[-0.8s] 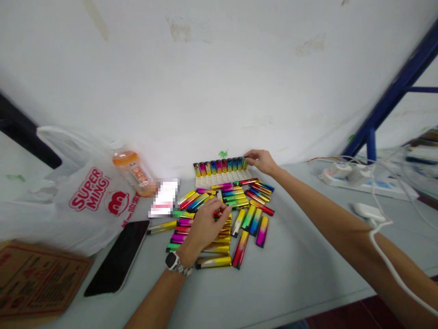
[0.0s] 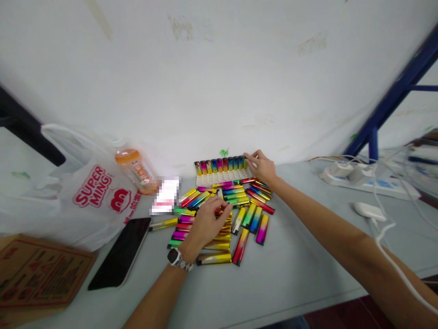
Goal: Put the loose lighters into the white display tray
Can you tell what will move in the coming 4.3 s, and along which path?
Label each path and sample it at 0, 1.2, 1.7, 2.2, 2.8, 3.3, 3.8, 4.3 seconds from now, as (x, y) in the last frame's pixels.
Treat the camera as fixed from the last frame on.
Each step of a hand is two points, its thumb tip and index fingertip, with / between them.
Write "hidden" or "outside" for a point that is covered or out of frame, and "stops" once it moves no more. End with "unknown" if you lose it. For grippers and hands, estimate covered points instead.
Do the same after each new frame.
red and gold lighter: (245, 181) (233, 184) (241, 198) (241, 200) (233, 204) (235, 196) (233, 195) (226, 186)
left hand: (232, 206)/(227, 215) (227, 203)/(225, 212) (224, 200)/(224, 214) (225, 201)/(225, 214) stops
right hand: (247, 161)/(245, 154) (228, 182)/(232, 185) (238, 183)/(239, 203) (239, 187)/(238, 204) (229, 189)/(231, 195) (230, 195)/(239, 205) (228, 194)/(235, 203) (220, 187)/(219, 183)

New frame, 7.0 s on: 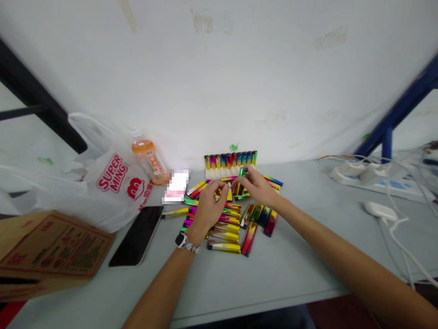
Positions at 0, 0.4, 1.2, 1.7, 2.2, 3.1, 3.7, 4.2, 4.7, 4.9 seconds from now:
green and gold lighter: (242, 177) (250, 191) (246, 192) (248, 191) (247, 191) (235, 159) (234, 161) stops
left hand: (228, 187)/(229, 191) (233, 190)/(228, 202) (231, 190)/(230, 200) (230, 189)/(228, 200) (231, 191)/(229, 201) (234, 193)/(230, 204) stops
right hand: (238, 180)/(240, 180) (248, 176)/(247, 196) (241, 181)/(240, 195) (237, 187)/(244, 198) (237, 188)/(239, 194) (236, 159)/(234, 157) (232, 158)/(231, 157) (233, 157)/(232, 156) (235, 163)/(234, 152) (239, 171)/(236, 159)

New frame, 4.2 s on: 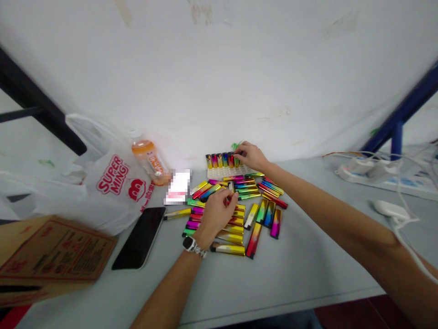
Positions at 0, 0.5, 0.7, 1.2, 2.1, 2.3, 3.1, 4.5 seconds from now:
green and gold lighter: (246, 187) (246, 187) (246, 187) (244, 193) (229, 194) (226, 195) (226, 198) (238, 191)
left hand: (238, 194)/(234, 206) (238, 194)/(234, 206) (238, 195)/(233, 206) (236, 194)/(233, 205) (240, 189)/(240, 203) (237, 189)/(235, 207) (237, 190)/(233, 205) (241, 195)/(241, 185)
right hand: (235, 156)/(235, 155) (238, 162)/(236, 151) (242, 171)/(239, 159) (247, 201)/(245, 193) (245, 197)/(239, 190) (243, 202)/(237, 197) (246, 206)/(237, 200) (237, 192)/(245, 197)

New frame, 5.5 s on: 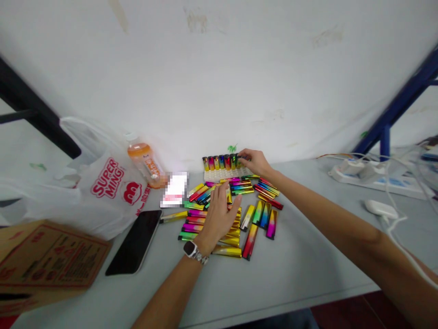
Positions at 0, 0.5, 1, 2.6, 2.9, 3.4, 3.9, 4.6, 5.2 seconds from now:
green and gold lighter: (243, 191) (243, 191) (241, 193) (246, 197) (246, 197) (245, 197) (233, 189) (223, 162) (223, 162)
left hand: (239, 197)/(233, 181) (238, 199)/(233, 188) (223, 196)/(229, 188) (233, 193)/(236, 195) (235, 193)/(238, 193) (236, 194)/(240, 194) (234, 189)/(230, 187) (223, 162)/(226, 159) (222, 161)/(225, 159)
right hand: (239, 160)/(238, 157) (242, 163)/(238, 154) (245, 198)/(239, 188) (248, 179)/(243, 200) (244, 181)/(244, 201) (243, 185)/(243, 201) (236, 188)/(230, 191) stops

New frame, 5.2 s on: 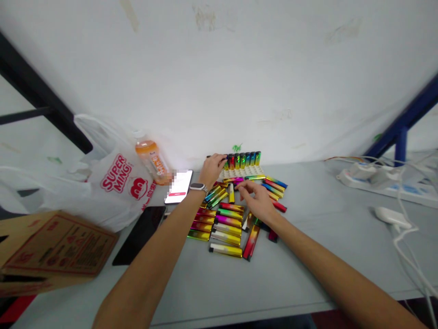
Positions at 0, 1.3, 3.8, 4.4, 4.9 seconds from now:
gold and silver lighter: (231, 193) (232, 176) (240, 186) (250, 161) (249, 163)
left hand: (226, 160)/(229, 158) (233, 181)/(231, 182) (227, 183)/(238, 188) (241, 190)/(244, 197) (236, 188)/(240, 196)
right hand: (240, 187)/(236, 190) (242, 186)/(238, 189) (241, 184)/(245, 181) (250, 161)/(249, 158) (249, 161)/(246, 154)

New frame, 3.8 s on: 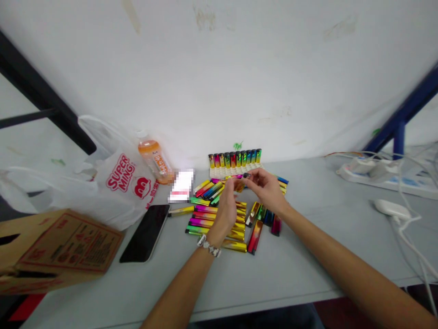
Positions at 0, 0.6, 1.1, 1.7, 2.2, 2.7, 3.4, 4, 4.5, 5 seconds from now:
gold and silver lighter: (244, 181) (252, 157) (250, 160) (249, 160) (249, 160) (249, 160) (249, 160) (249, 160) (249, 160) hidden
blue and gold lighter: hidden (253, 185) (253, 185) (250, 186) (239, 183) (230, 189) (228, 189) (229, 188) (239, 190) (219, 159)
left hand: (230, 179)/(241, 183) (244, 186)/(247, 193) (239, 184)/(243, 192) (234, 185)/(240, 190) (232, 180)/(233, 182) (240, 182)/(240, 195) (239, 183)/(237, 196) (234, 181)/(237, 192) (218, 179)/(233, 183) (215, 178)/(218, 186)
right hand: (244, 179)/(247, 177) (252, 157)/(250, 155) (251, 158)/(247, 152) (255, 185)/(250, 178) (240, 189)/(241, 187) (246, 191)/(240, 184) (245, 194)/(241, 193) (241, 194)/(238, 186) (236, 194)/(239, 190) (219, 160)/(219, 157)

